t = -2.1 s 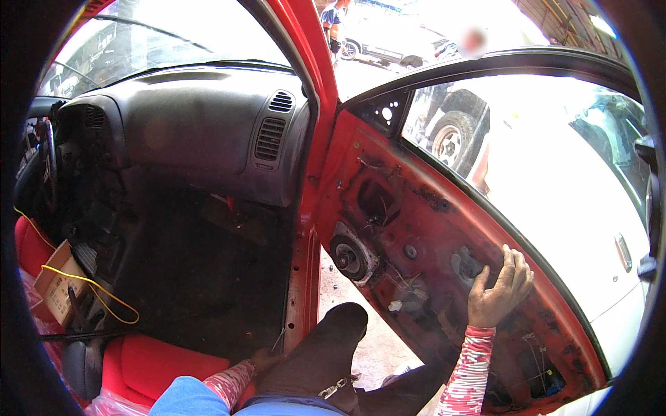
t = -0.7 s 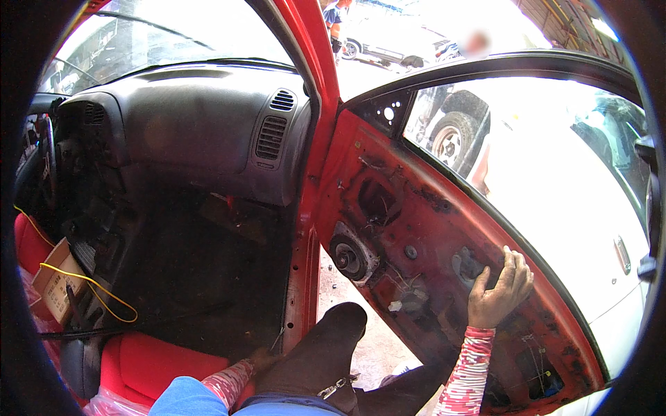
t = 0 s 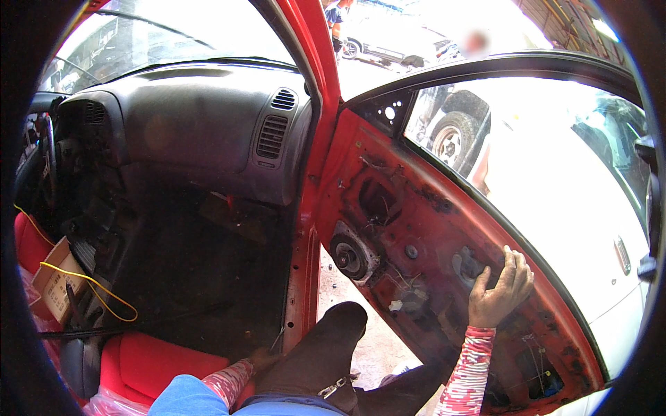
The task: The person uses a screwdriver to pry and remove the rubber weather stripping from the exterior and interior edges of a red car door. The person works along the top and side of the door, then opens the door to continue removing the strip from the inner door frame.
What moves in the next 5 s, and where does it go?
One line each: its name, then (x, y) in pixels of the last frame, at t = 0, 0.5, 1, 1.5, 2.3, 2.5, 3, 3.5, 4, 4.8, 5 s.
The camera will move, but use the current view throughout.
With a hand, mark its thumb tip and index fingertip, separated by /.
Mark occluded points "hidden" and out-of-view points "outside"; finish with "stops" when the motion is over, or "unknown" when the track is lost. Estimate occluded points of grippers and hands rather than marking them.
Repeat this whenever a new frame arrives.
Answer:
right hand: (491, 270)/(509, 248) (492, 270)/(510, 247) (491, 271)/(509, 248) (478, 235)/(493, 208) (449, 227)/(484, 205) stops

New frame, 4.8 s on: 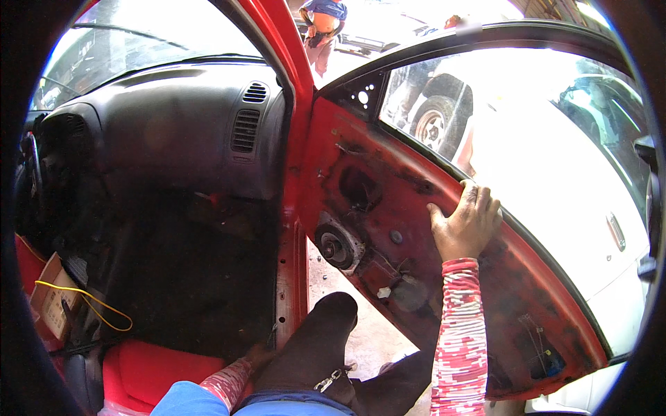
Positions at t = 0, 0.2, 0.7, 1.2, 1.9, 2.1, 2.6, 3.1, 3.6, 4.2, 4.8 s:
left hand: (281, 351)/(271, 348) (279, 353)/(270, 354) (277, 352)/(267, 347) (281, 353)/(270, 345) (280, 353)/(270, 353) (281, 354)/(268, 353) (281, 354)/(269, 353) (277, 352)/(264, 347) (266, 350)/(267, 351) (264, 355)/(260, 352) (265, 347)/(263, 341)

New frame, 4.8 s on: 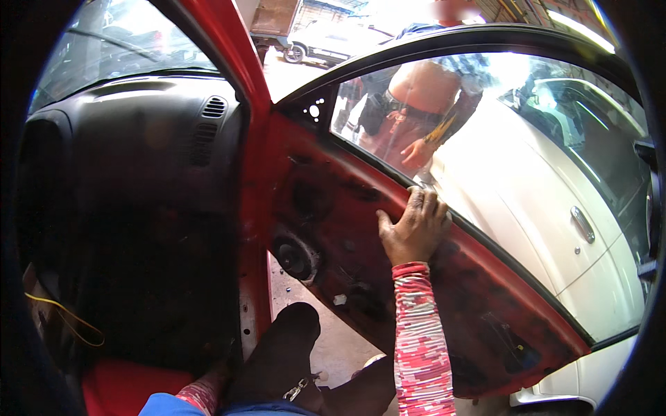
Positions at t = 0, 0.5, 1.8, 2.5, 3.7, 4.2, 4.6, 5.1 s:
red car door: (421, 220) (421, 220) (421, 220) (421, 220) (421, 220) (450, 173) (499, 130) (536, 190)
left hand: (235, 358)/(233, 353) (236, 364)/(235, 362) (235, 364)/(228, 362) (230, 361)/(229, 363) (359, 122)/(361, 105) (482, 44)/(451, 55) (482, 58)/(453, 64) (422, 75)/(403, 81)

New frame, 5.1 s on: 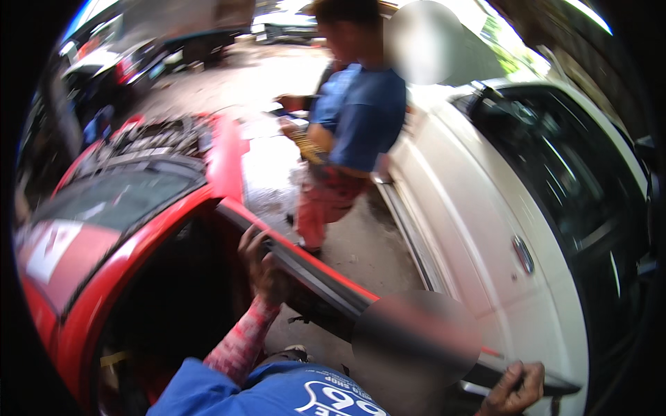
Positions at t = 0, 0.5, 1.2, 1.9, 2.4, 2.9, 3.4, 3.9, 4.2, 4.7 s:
red car door: (359, 317) (467, 353) hidden hidden hidden hidden hidden hidden hidden hidden
left hand: (269, 257)/(269, 242) (295, 324)/(289, 319) (390, 370)/(387, 364) outside outside unknown
right hand: (519, 360)/(515, 374) (497, 362)/(511, 355) outside unknown

